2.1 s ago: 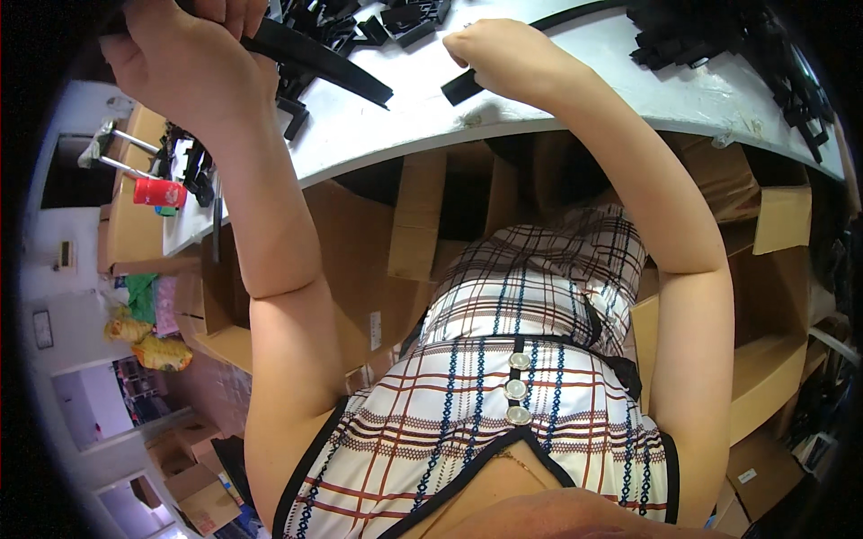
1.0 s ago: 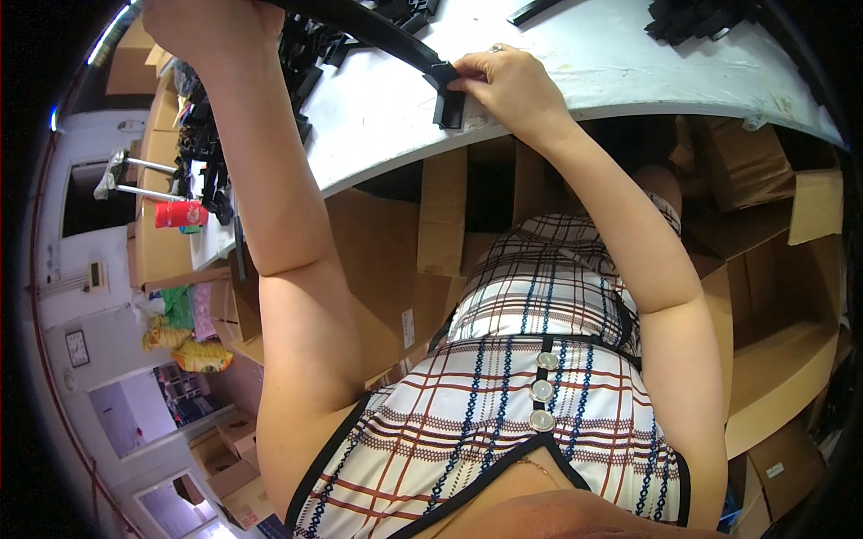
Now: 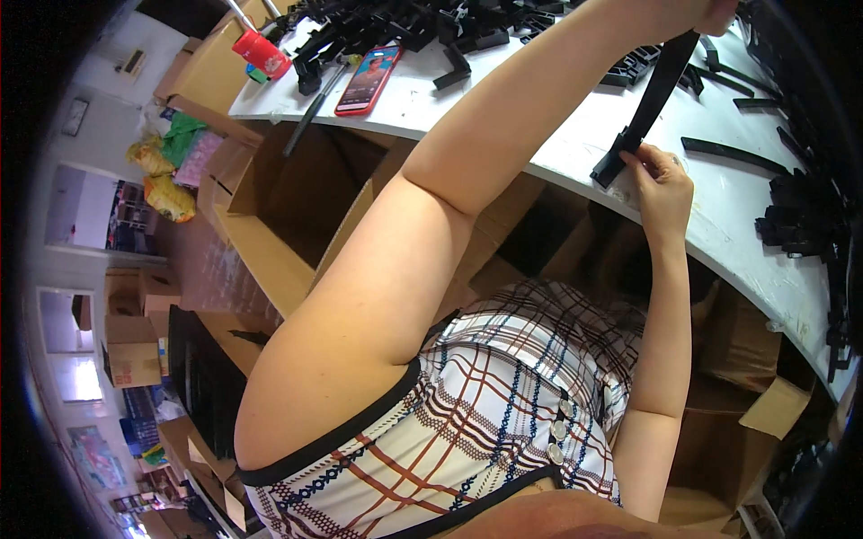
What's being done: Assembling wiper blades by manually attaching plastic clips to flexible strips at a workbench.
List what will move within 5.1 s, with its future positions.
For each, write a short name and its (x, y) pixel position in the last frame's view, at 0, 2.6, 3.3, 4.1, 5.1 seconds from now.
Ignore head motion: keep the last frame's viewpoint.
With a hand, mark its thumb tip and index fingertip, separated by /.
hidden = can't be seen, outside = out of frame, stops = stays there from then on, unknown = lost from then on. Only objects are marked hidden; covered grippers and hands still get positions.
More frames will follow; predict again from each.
long black wiper strip: (674, 57) (638, 35) hidden hidden hidden
long glossy black channel strip: (736, 154) (736, 154) (736, 154) (724, 134) (548, 152)
right hand: (630, 156)/(631, 147) (607, 144)/(612, 134) (631, 131)/(631, 127) (745, 151)/(735, 122) (770, 197)/(791, 193)

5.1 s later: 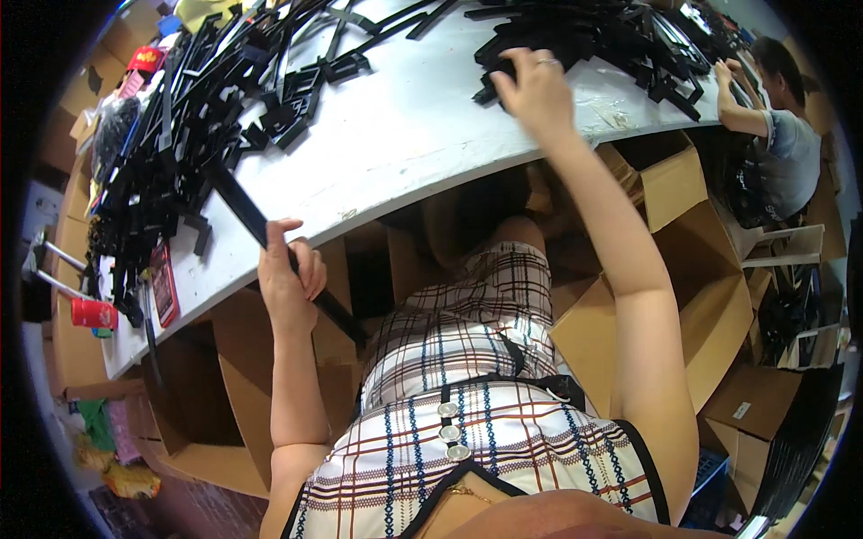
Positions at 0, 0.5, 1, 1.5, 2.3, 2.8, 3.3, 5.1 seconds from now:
long glossy black channel strip: (280, 249) (308, 252) (314, 220) (250, 264) (235, 262) (234, 268) (234, 263) hidden
matte black flexible strip: hidden hidden (381, 268) (390, 232) (361, 306) (415, 250) (386, 253) (294, 177)
left hand: (271, 224)/(304, 221) (310, 230)/(332, 229) (340, 206)/(350, 186) (192, 220)/(215, 207) (170, 238)/(185, 234) (172, 249)/(183, 243) (168, 265)/(179, 260) unknown
right hand: (496, 78)/(510, 53) (516, 85)/(547, 66) (429, 327)/(398, 255) (397, 255)/(384, 248) (377, 319)/(382, 335) (421, 245)/(410, 236) (432, 253)/(432, 238) (323, 189)/(305, 190)

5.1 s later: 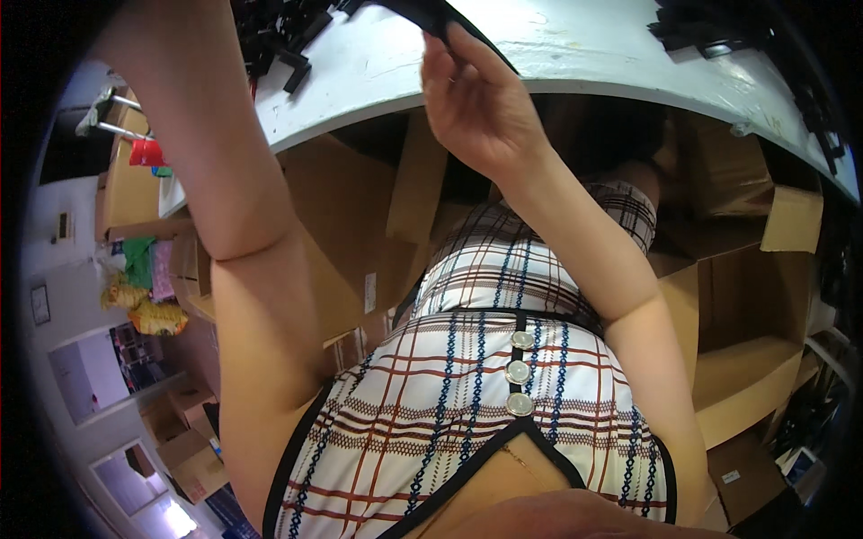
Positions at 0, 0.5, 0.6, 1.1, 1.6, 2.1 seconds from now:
matte black flexible strip: (431, 16) (413, 2) outside outside (409, 6) (426, 24)
right hand: (464, 38)/(441, 34) (455, 109)/(422, 121) (465, 125)/(433, 139) (501, 147)/(472, 156) (558, 129)/(570, 103) (536, 119)/(537, 110)

